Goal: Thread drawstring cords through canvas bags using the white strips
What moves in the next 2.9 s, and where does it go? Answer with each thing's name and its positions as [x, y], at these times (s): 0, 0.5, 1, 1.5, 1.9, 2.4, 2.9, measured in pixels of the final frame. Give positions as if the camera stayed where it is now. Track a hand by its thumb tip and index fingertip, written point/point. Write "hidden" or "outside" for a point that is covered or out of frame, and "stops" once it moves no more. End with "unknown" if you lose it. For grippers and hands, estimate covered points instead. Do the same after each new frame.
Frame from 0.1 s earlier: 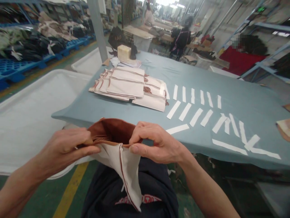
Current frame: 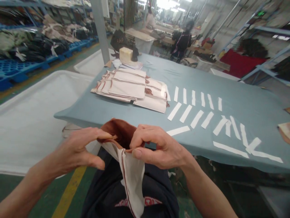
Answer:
cream canvas bag with brown lining: [127, 159] [141, 166] [142, 166] [140, 165] [135, 165] [131, 167] [134, 169]
left hand: [105, 163]/[109, 144] [135, 151]/[126, 156] [133, 146]/[125, 155] [133, 143]/[131, 154] [129, 144]/[128, 156] [121, 146]/[123, 156] [126, 148]/[121, 159]
right hand: [128, 154]/[136, 158] [141, 148]/[142, 150] [134, 156]/[142, 149] [136, 149]/[143, 148] [138, 145]/[137, 147] [128, 150]/[134, 149] [133, 148]/[135, 152]

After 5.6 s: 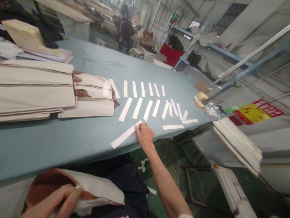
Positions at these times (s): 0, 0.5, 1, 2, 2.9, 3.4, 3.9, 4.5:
white fabric strip: [126, 134] [124, 133] [85, 163] [77, 174] [60, 207] [61, 214] hidden hidden
right hand: [137, 127]/[138, 127] [136, 128]/[137, 131] [95, 163]/[97, 160] [85, 167]/[93, 173] [71, 196]/[69, 204] [75, 182]/[76, 201] outside unknown

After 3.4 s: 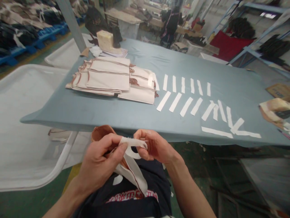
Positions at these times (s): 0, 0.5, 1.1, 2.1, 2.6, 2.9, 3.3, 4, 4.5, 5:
cream canvas bag with brown lining: [125, 165] [112, 145] [111, 149] [94, 174] [95, 165] [101, 167] [99, 162] [102, 162] stops
white fabric strip: [135, 144] [131, 167] [133, 170] [117, 172] [115, 155] [114, 150] [108, 157] [109, 148] [110, 149] [114, 149]
left hand: [126, 144]/[127, 150] [123, 161]/[124, 155] [125, 158]/[118, 147] [81, 196]/[80, 207] [87, 157]/[93, 166] [95, 148]/[100, 164] [97, 143]/[98, 163] [98, 143]/[93, 162] [100, 141]/[90, 163] [100, 142]/[96, 160]
right hand: [140, 131]/[134, 146] [132, 153]/[129, 164] [120, 184]/[132, 168] [111, 157]/[116, 166] [105, 153]/[118, 157] [101, 151]/[116, 154] [102, 152]/[117, 159] [104, 143]/[111, 150] [106, 140]/[112, 149] [107, 140]/[113, 147]

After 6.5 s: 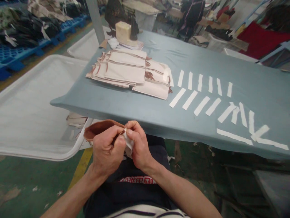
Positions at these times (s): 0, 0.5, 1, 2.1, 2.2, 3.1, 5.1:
cream canvas bag with brown lining: [109, 134] [120, 152] [124, 157] [124, 150] [125, 150] [121, 153] [85, 166]
white fabric strip: [128, 142] [133, 149] [131, 163] [128, 163] [130, 164] [127, 176] [97, 165]
left hand: [122, 135]/[126, 142] [122, 130]/[126, 134] [118, 140]/[120, 143] [114, 138]/[121, 138] [115, 139]/[123, 133] [122, 159]/[111, 162] [58, 153]/[22, 179]
right hand: [125, 131]/[128, 131] [139, 121]/[135, 117] [121, 140]/[133, 140] [117, 137]/[132, 141] [120, 141]/[136, 143] [125, 155]/[127, 163] [121, 148]/[123, 150]

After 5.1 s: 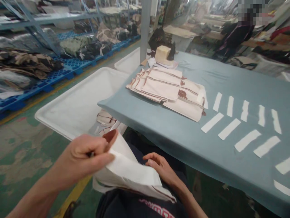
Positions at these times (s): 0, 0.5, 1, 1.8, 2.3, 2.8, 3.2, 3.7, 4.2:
cream canvas bag with brown lining: [162, 85] [162, 85] [162, 85] [172, 78] [236, 68] [187, 153] [171, 164] [171, 161] [170, 166]
right hand: [146, 160]/[144, 162] [151, 146]/[150, 150] [172, 99]/[172, 99] [193, 70]/[191, 73] outside [222, 138]/[215, 146] [185, 150]/[184, 150] [178, 159]/[179, 162] [165, 151]/[168, 155]

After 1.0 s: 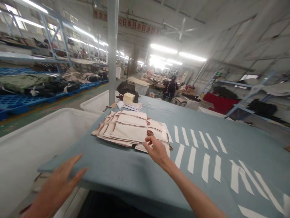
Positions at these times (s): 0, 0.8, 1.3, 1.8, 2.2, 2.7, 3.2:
cream canvas bag with brown lining: [130, 128] [141, 123] [179, 129] outside outside outside outside
left hand: [91, 163]/[89, 154] [118, 139]/[116, 134] [120, 135]/[116, 132] [124, 196]/[139, 206] outside outside outside
right hand: [144, 143]/[144, 142] [155, 116]/[154, 117] [210, 108]/[211, 116] [194, 187]/[193, 197] [170, 211]/[169, 210] outside outside

